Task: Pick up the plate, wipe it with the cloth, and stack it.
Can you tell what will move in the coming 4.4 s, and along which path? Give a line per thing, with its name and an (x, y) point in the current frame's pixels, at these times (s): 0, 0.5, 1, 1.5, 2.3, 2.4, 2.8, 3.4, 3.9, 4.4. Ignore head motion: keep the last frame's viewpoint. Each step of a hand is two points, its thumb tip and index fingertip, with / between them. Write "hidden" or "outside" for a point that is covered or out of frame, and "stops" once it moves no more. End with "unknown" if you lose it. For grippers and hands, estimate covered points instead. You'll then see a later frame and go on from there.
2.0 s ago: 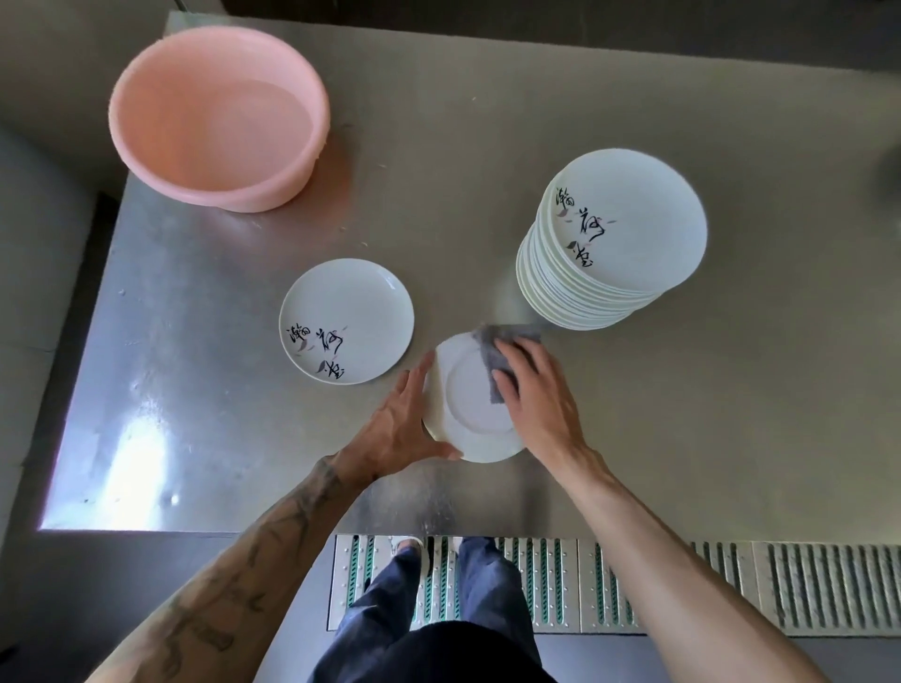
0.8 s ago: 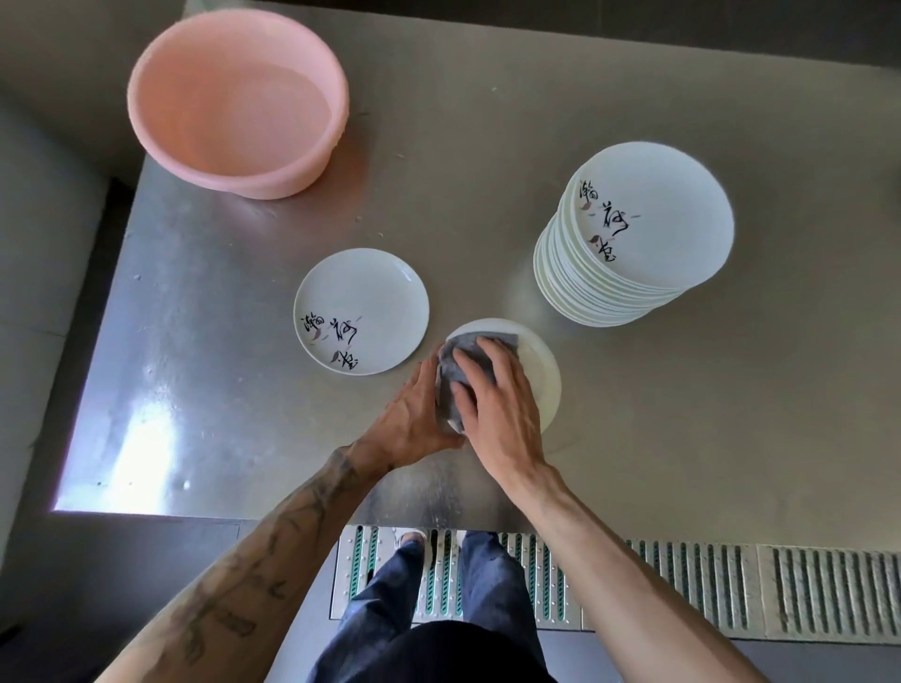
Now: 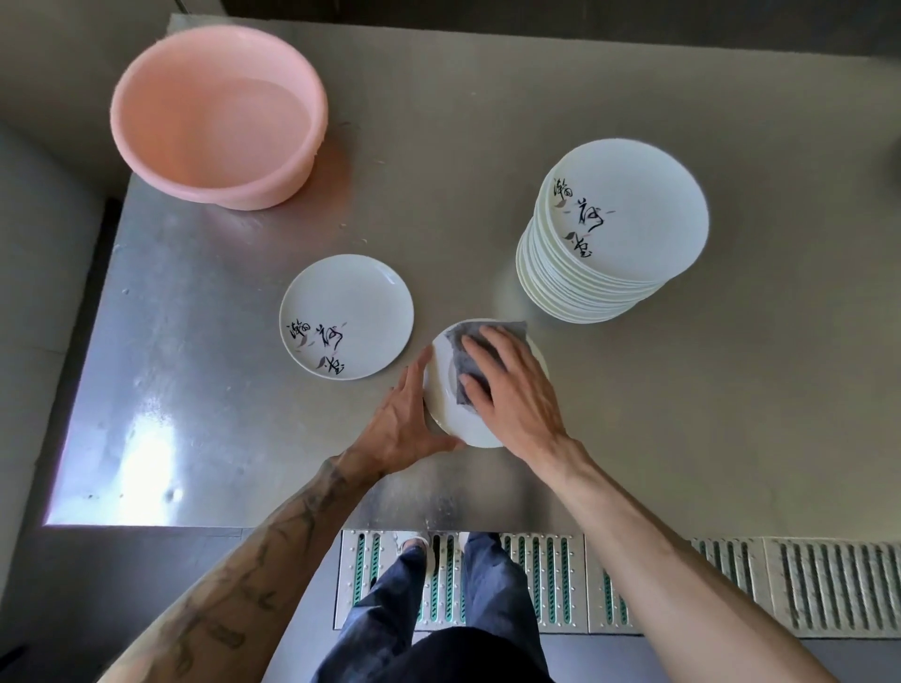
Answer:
white plate with black calligraphy: (486, 383) (485, 388) (484, 388) (478, 380) (468, 344) (479, 348) (491, 364) (514, 232) (601, 206) (606, 208)
gray cloth: (484, 359) (535, 399) (477, 355) (494, 423) (527, 404) (527, 403) (530, 408) (525, 401) (535, 381) (538, 377)
left hand: (467, 447)/(427, 348) (468, 452)/(428, 351) (467, 451)/(428, 351) (455, 437)/(424, 348) (426, 355)/(430, 337) (431, 353)/(435, 345) (445, 368)/(444, 378) (460, 258)/(452, 257) (559, 230)/(549, 218) (554, 257)/(552, 234)
right hand: (471, 374)/(474, 339) (516, 421)/(528, 381) (474, 371)/(466, 339) (495, 447)/(487, 415) (541, 420)/(530, 388) (542, 418)/(531, 386) (545, 424)/(535, 390) (542, 417)/(532, 383) (553, 395)/(541, 364) (554, 391)/(547, 360)

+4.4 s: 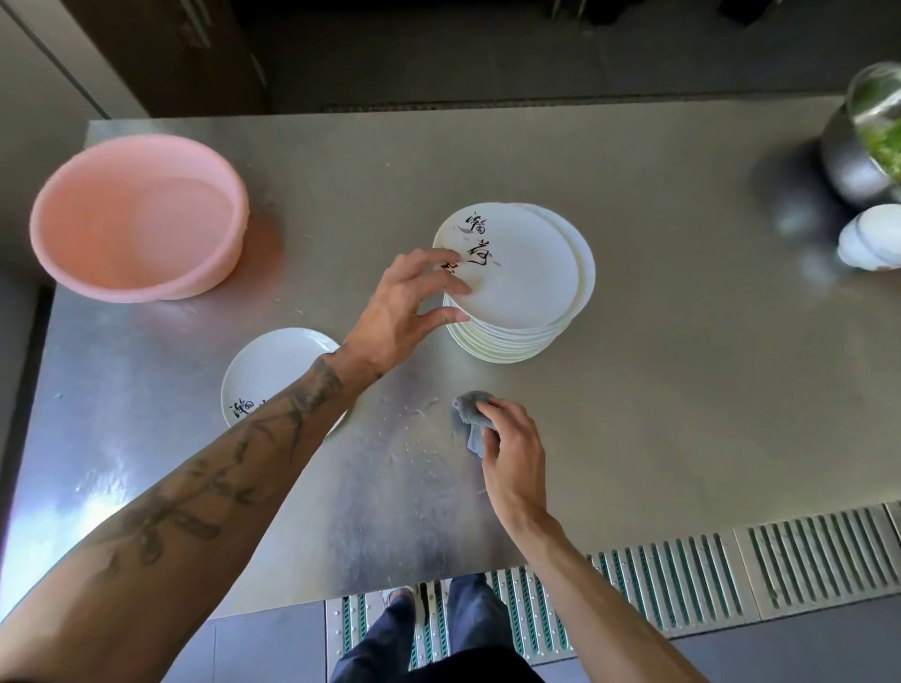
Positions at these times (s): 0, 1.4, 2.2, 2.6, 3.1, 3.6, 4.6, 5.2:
white plate with black calligraphy: (505, 266) (524, 262) stops
white plate with black calligraphy: (286, 386) (352, 405) (412, 440) stops
gray cloth: (474, 421) (436, 416) (393, 451) (408, 415) (426, 431) (383, 434) (424, 420) (395, 446)
left hand: (464, 316)/(461, 295) (350, 450)/(315, 387) (404, 495)/(353, 408) stops
right hand: (491, 432)/(480, 404) (453, 427)/(440, 398) (404, 484)/(386, 455) (404, 436)/(401, 402) (433, 456)/(420, 423) (379, 462)/(369, 429) (431, 441)/(419, 412) (404, 475)/(386, 454)

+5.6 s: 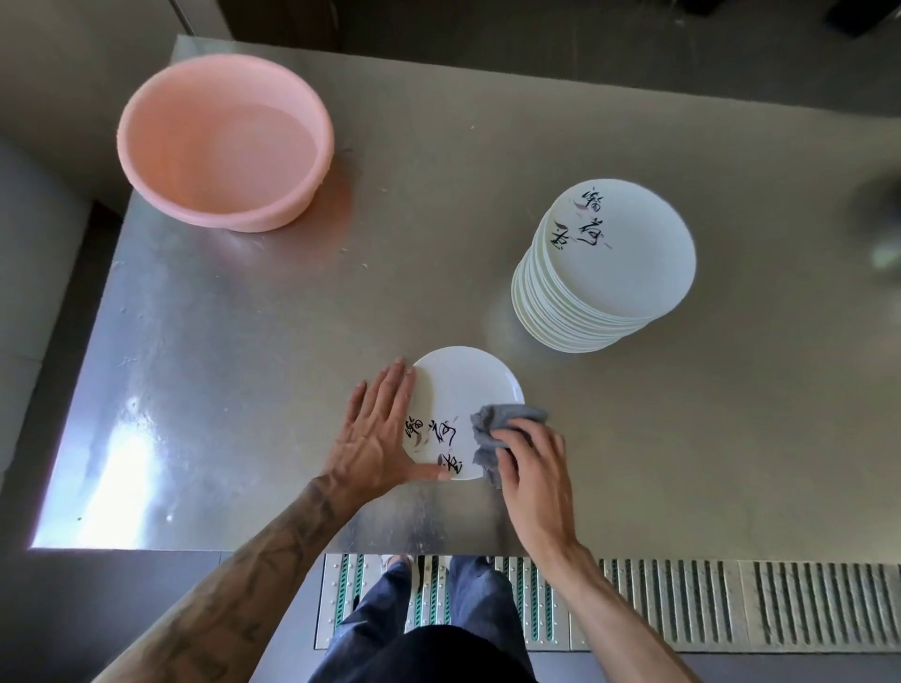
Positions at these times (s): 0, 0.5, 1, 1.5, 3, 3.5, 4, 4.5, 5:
white plate with black calligraphy: (462, 413) (464, 385) (443, 391) (447, 405) (453, 406) (454, 403) stops
gray cloth: (501, 437) (549, 396) (479, 374) (425, 369) (427, 397) (479, 416) (444, 378) (429, 372) (468, 381)
left hand: (452, 480)/(406, 371) (444, 434)/(423, 397) (435, 432)/(392, 349) (428, 458)/(397, 377) (430, 456)/(404, 370) (434, 461)/(401, 370) stops
right hand: (502, 453)/(496, 435) (569, 396)/(567, 376) (489, 377)/(481, 363) (428, 386)/(415, 363) (415, 424)/(414, 391) (472, 442)/(475, 409) (437, 387)/(429, 355) (428, 386)/(417, 360) (466, 396)/(460, 369)

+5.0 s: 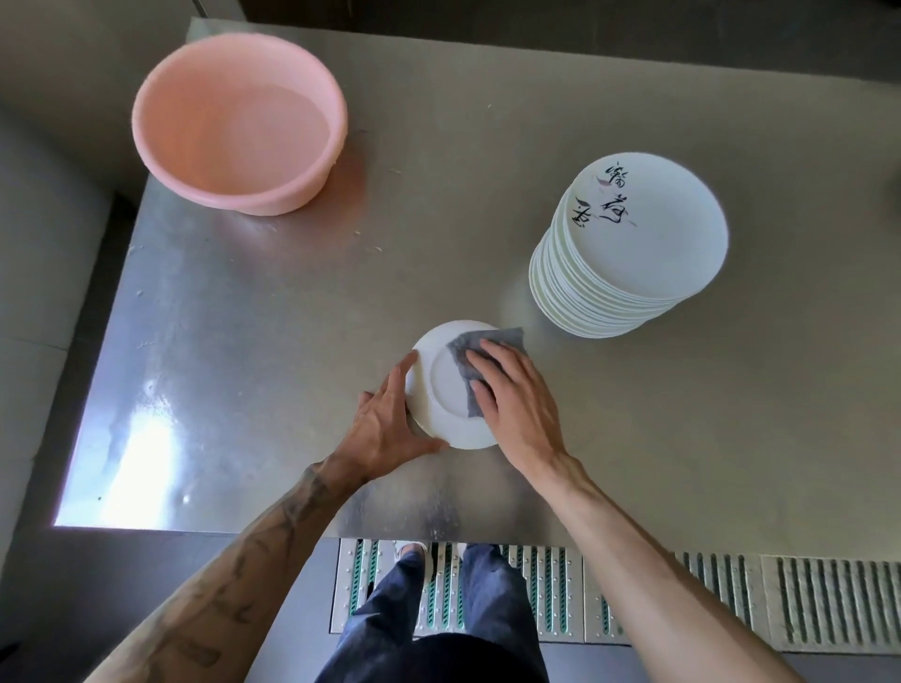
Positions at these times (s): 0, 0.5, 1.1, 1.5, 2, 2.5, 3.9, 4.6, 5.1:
white plate with black calligraphy: (467, 384) (468, 379) (451, 375) (451, 366) (446, 362) (451, 335) (635, 223) (649, 221) (646, 222)
gray cloth: (484, 366) (481, 416) (514, 396) (523, 392) (525, 393) (523, 397) (514, 393) (500, 389) (426, 366)
left hand: (452, 444)/(413, 355) (454, 444)/(411, 355) (429, 424)/(392, 360) (405, 389)/(399, 347) (408, 333)/(377, 368) (406, 325)/(402, 311) (622, 248)/(570, 155) (619, 285)/(580, 153) (473, 294)/(451, 257)
right hand: (482, 382)/(475, 354) (477, 442)/(472, 411) (522, 413)/(515, 382) (537, 405)/(529, 376) (543, 409)/(532, 382) (535, 415)/(523, 386) (526, 412)/(512, 384) (515, 408)/(501, 380) (409, 357)/(401, 343)

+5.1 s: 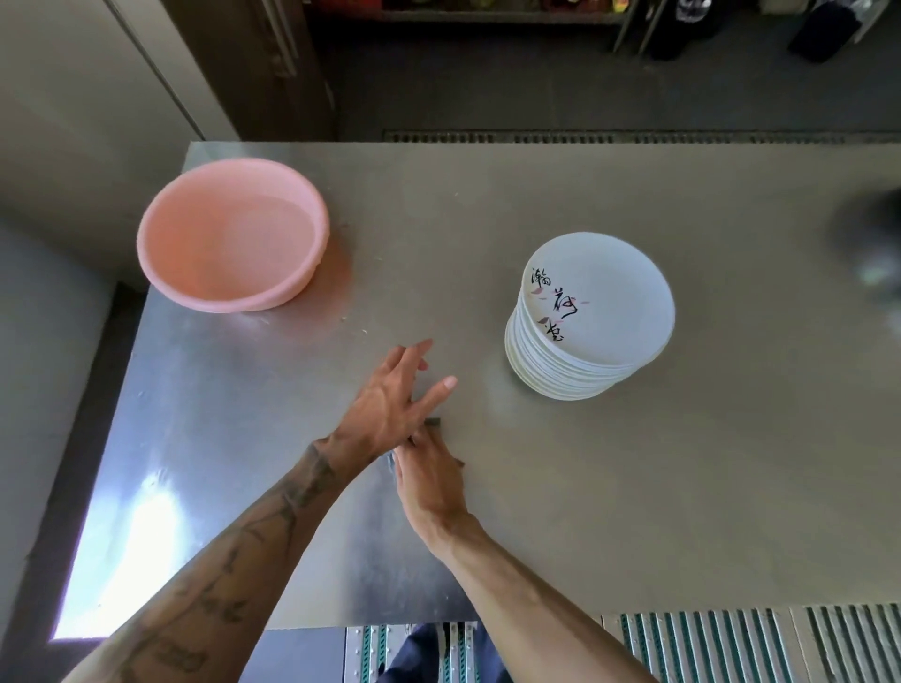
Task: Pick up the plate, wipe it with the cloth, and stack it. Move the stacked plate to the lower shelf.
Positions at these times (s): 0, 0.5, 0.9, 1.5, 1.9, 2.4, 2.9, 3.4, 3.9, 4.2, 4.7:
left hand: (449, 377)/(429, 341) (477, 373)/(462, 339) (528, 314)/(490, 282) (582, 295)/(523, 277) (577, 289)/(543, 283) (577, 302)/(538, 285) (589, 296)/(536, 284) (586, 293)/(533, 280) (586, 296)/(533, 282) (570, 297)/(528, 278) (583, 298)/(530, 281)
right hand: (396, 437)/(388, 423) (531, 421)/(535, 386) (684, 317)/(695, 288) (643, 290)/(648, 293) (630, 287)/(642, 298) (628, 296)/(644, 296) (626, 292)/(647, 290) (631, 285)/(652, 283) (627, 291)/(643, 288) stops

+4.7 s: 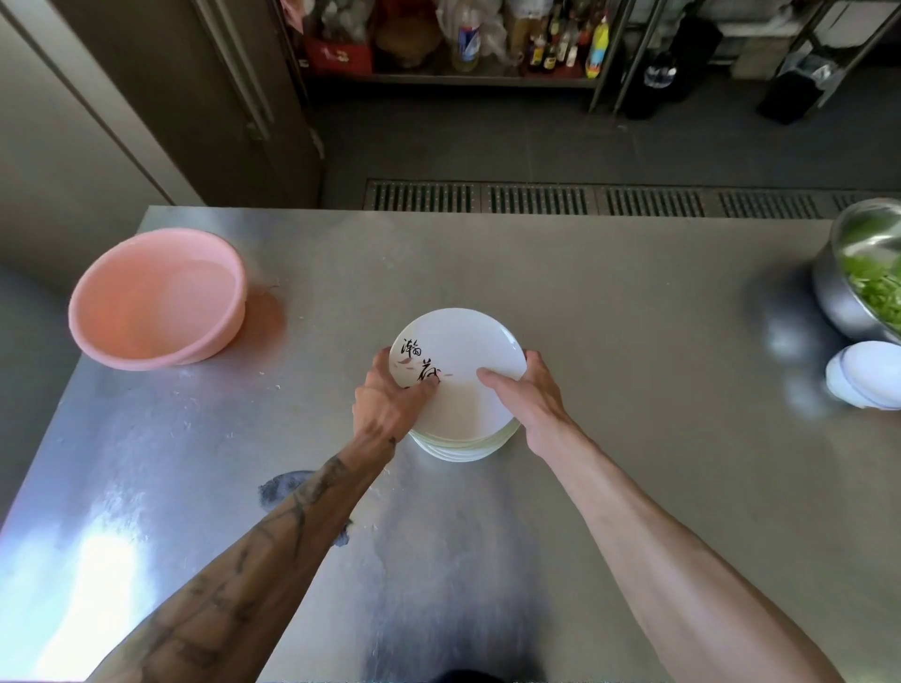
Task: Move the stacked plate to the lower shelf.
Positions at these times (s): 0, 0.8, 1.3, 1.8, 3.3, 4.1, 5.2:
white plate with black calligraphy: (458, 375) (455, 375) (499, 398) (653, 539) outside (579, 547) (569, 520)
stack of white plates: (458, 380) (455, 381) (498, 402) (651, 546) outside (579, 550) (569, 523)
left hand: (436, 375)/(406, 352) (435, 382)/(404, 361) (476, 399)/(442, 361) (632, 555)/(579, 482) outside/(639, 682) (569, 549)/(555, 529) (563, 525)/(543, 510)
right hand: (481, 367)/(506, 358) (477, 369)/(507, 355) (530, 391)/(551, 383) (692, 532)/(715, 511) outside/(710, 676) (593, 541)/(597, 539) (580, 518)/(587, 512)

